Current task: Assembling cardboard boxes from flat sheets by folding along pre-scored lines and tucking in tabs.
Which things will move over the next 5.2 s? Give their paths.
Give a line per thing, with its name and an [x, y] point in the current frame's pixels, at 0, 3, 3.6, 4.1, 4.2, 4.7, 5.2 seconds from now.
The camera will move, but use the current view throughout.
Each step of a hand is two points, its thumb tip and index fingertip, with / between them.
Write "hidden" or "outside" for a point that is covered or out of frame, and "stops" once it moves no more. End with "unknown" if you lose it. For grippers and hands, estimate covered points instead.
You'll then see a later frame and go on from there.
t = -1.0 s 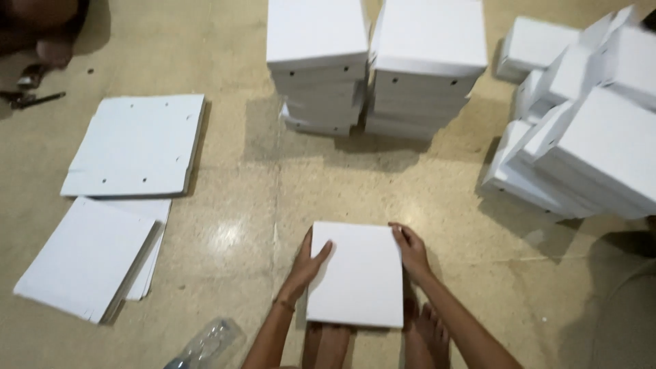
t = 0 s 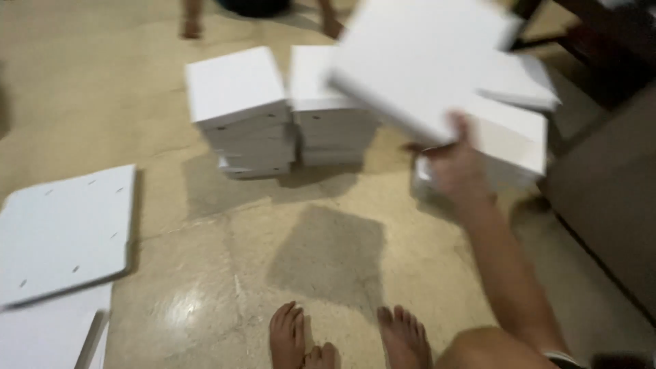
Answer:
assembled white cardboard box: [420, 62] [371, 198] stops
white and grey cardboard lid sheet: hidden outside [273, 282] [312, 281] [311, 279] [303, 268] [297, 267]
left hand: [301, 322]/[301, 316] outside [219, 309]/[212, 315] [307, 318]/[288, 303] [309, 315]/[290, 300] [342, 305]/[339, 293] [326, 297]/[323, 288]

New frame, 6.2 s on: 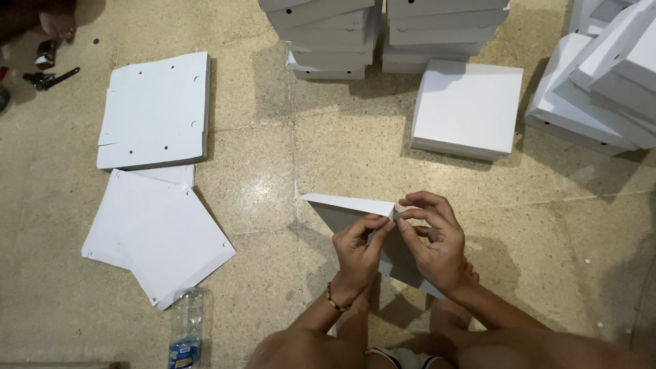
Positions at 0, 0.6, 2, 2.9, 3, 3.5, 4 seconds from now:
white and grey cardboard lid sheet: [367, 231] [350, 209] [345, 185] [353, 188] [353, 189] [337, 230] [347, 225]
left hand: [390, 223]/[388, 222] [391, 223]/[388, 215] [374, 197]/[369, 191] [407, 227]/[387, 197] [409, 230]/[394, 202] [399, 235]/[391, 203] [409, 248]/[412, 209]
right hand: [400, 220]/[399, 215] [392, 225]/[390, 211] [405, 225]/[394, 221] [411, 220]/[410, 205] [409, 212]/[411, 204] [397, 212]/[394, 217] [404, 218]/[403, 222]

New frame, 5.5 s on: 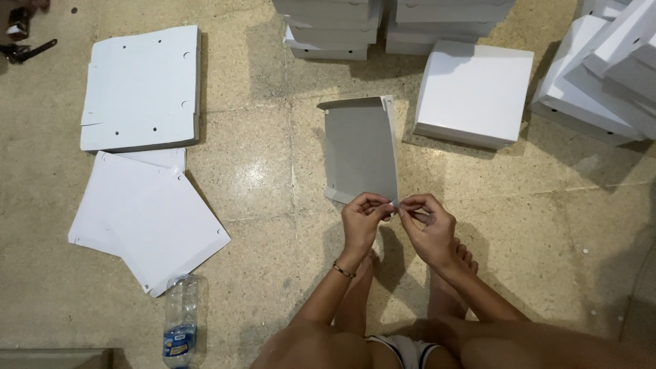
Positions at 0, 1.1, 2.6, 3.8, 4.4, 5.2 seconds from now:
white and grey cardboard lid sheet: [360, 152] [341, 162] [366, 195] [363, 192] [365, 200] [361, 178]
left hand: [393, 205]/[387, 203] [391, 209]/[384, 199] [422, 237]/[409, 205] [400, 211]/[395, 211] [401, 213]/[397, 212] [387, 196]/[383, 189]
right hand: [400, 209]/[403, 201] [396, 213]/[395, 206] [417, 196]/[413, 172] [409, 212]/[409, 207] [410, 210]/[410, 206] [400, 217]/[387, 192]

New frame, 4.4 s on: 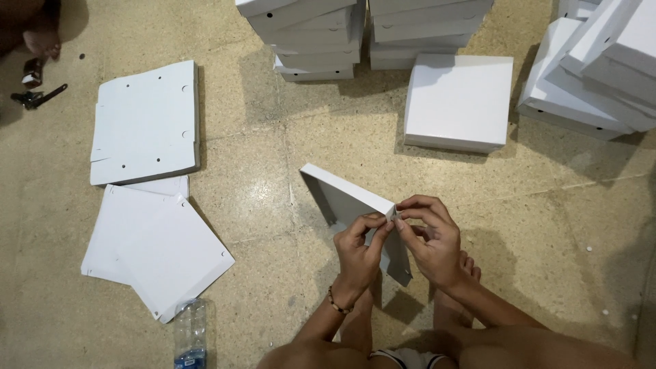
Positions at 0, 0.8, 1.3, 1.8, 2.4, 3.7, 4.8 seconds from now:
white and grey cardboard lid sheet: [354, 213] [348, 192] [360, 197] [352, 195] [348, 209] [357, 156] [341, 181]
left hand: [389, 223]/[385, 222] [374, 207]/[371, 201] [310, 165]/[312, 169] [398, 219]/[387, 212] [404, 244]/[393, 226] [372, 224]/[367, 226] [383, 230]/[377, 222]
right hand: [398, 220]/[398, 215] [391, 227]/[374, 204] [400, 248]/[405, 216] [395, 236]/[403, 218] [406, 231]/[404, 224] [390, 225]/[390, 215] [386, 224]/[384, 221]

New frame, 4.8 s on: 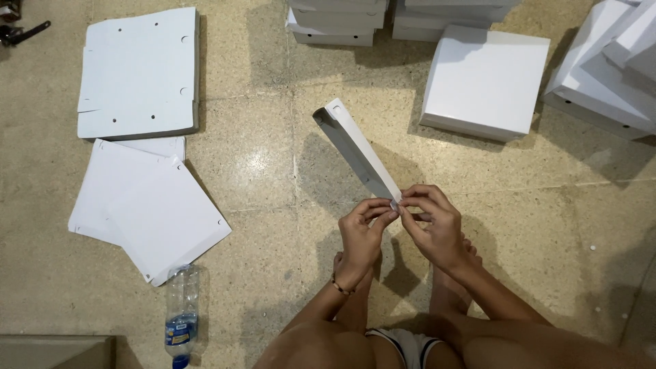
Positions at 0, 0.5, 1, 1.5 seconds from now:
left hand: [398, 212]/[392, 203] [394, 210]/[390, 198] [393, 207]/[385, 196] [364, 207]/[362, 200]
right hand: [402, 206]/[400, 203] [401, 205]/[400, 201] [395, 212]/[389, 201] [403, 225]/[415, 194]

